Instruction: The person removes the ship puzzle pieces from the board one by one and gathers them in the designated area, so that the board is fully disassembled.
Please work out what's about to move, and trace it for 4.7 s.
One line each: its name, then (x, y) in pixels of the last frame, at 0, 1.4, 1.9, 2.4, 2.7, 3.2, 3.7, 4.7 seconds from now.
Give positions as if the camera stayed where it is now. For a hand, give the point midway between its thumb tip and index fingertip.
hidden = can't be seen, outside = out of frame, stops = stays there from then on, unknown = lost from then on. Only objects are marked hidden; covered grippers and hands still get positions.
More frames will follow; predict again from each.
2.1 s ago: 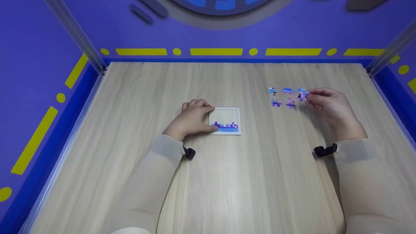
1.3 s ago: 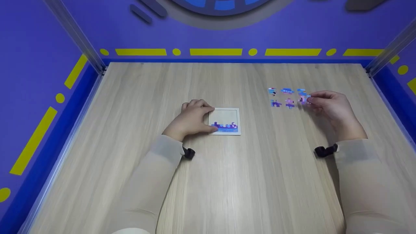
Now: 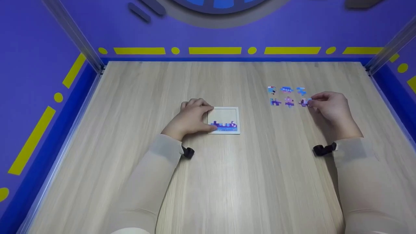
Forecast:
right hand: (311, 103) (311, 99) (288, 96) (252, 92) (236, 96) (226, 107) (221, 116) (219, 127)

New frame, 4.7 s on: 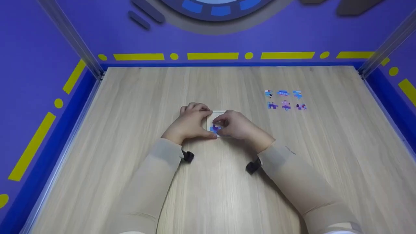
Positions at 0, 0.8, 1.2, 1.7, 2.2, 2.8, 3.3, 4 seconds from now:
blue and purple corner jigsaw piece: (214, 129) (214, 129) (214, 129) (214, 128) (214, 128) (215, 126) (224, 116) (257, 112)
right hand: (218, 131) (219, 132) (219, 132) (219, 129) (219, 129) (220, 126) (229, 115) (261, 112)

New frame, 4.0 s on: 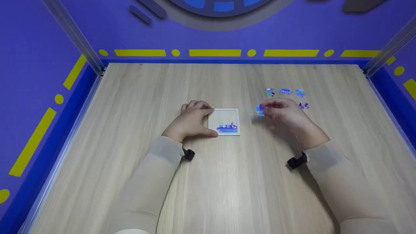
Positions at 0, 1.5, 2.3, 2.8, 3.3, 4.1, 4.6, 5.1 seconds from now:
blue and purple corner jigsaw piece: (259, 110) (276, 115) (276, 117) (276, 117) (276, 117) hidden hidden (276, 117)
right hand: (263, 111) (280, 115) (281, 119) (280, 118) (281, 118) (261, 114) (234, 115) (229, 121)

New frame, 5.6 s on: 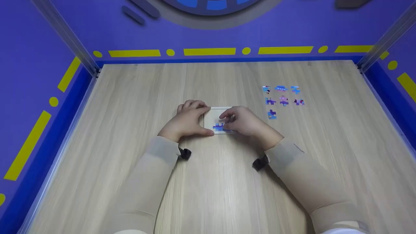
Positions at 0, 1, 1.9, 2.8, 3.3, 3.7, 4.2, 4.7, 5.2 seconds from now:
blue ship-hull jigsaw piece: (220, 127) (220, 127) (219, 127) (220, 126) (220, 126) (220, 127) (229, 117) (263, 95) (285, 102)
right hand: (225, 125) (223, 130) (224, 130) (224, 129) (225, 129) (225, 128) (235, 117) (269, 98) (291, 103)

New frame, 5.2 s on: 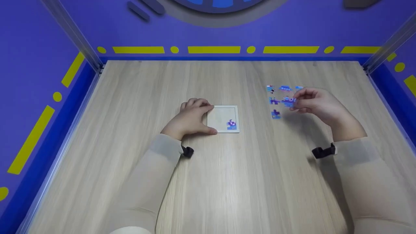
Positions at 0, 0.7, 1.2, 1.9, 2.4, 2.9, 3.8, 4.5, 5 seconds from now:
blue ship-hull jigsaw piece: (289, 102) (293, 109) (290, 113) stops
right hand: (295, 103) (299, 110) (297, 113) (298, 115) (298, 116) (298, 116) (299, 115) (283, 104) (254, 106)

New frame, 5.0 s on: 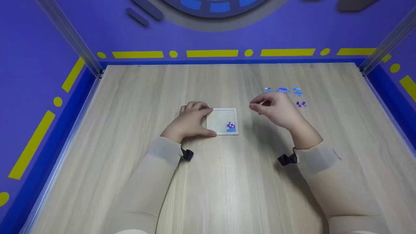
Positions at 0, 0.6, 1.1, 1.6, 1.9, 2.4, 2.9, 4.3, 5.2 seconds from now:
lifebuoy corner jigsaw piece: (231, 127) (231, 127) (231, 127) (231, 127) (231, 127) (230, 127) (230, 128) (232, 122) (273, 109)
right hand: (252, 108) (234, 120) (232, 126) (233, 129) (233, 129) (233, 129) (233, 130) (234, 122) (275, 110)

